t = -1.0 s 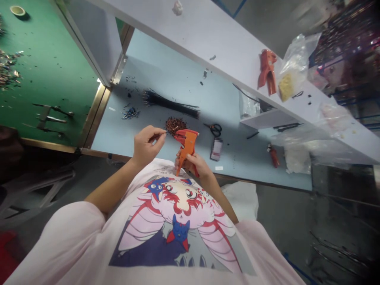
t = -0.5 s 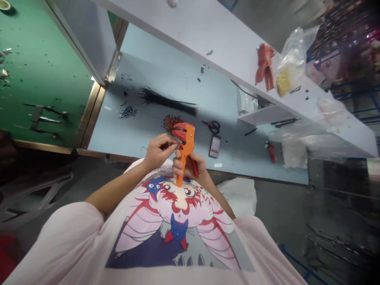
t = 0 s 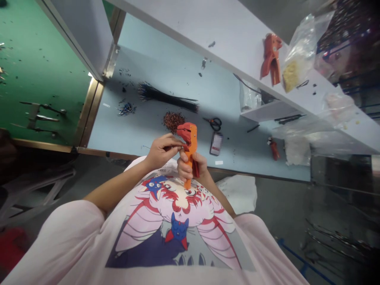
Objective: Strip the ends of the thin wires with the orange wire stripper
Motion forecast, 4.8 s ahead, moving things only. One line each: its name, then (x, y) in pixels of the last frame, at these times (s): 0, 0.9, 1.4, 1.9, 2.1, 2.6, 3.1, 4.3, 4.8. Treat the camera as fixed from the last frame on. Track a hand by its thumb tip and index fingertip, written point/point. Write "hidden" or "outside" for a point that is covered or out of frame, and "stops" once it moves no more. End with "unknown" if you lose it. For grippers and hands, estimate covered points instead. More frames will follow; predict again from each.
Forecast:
orange wire stripper: (191, 146) (190, 134) (195, 138) (197, 149) (193, 150) (192, 153) (191, 152) (201, 122) (195, 147)
thin black wire: (182, 146) (180, 134) (163, 126) (172, 135) (172, 138) (172, 142) (172, 140) (162, 134) (168, 133)
left hand: (180, 147)/(185, 146) (177, 137)/(179, 136) (162, 129)/(163, 129) (170, 136)/(173, 136) (170, 140)/(173, 140) (169, 144)/(173, 143) (168, 142)/(171, 141) (161, 137)/(162, 133) (168, 135)/(168, 136)
right hand: (194, 154)/(186, 159) (188, 135)/(186, 146) (187, 143)/(188, 142) (192, 161)/(186, 159) (188, 164)/(183, 163) (185, 166)/(183, 169) (186, 166)/(183, 166) (192, 132)/(195, 127) (192, 161)/(185, 157)

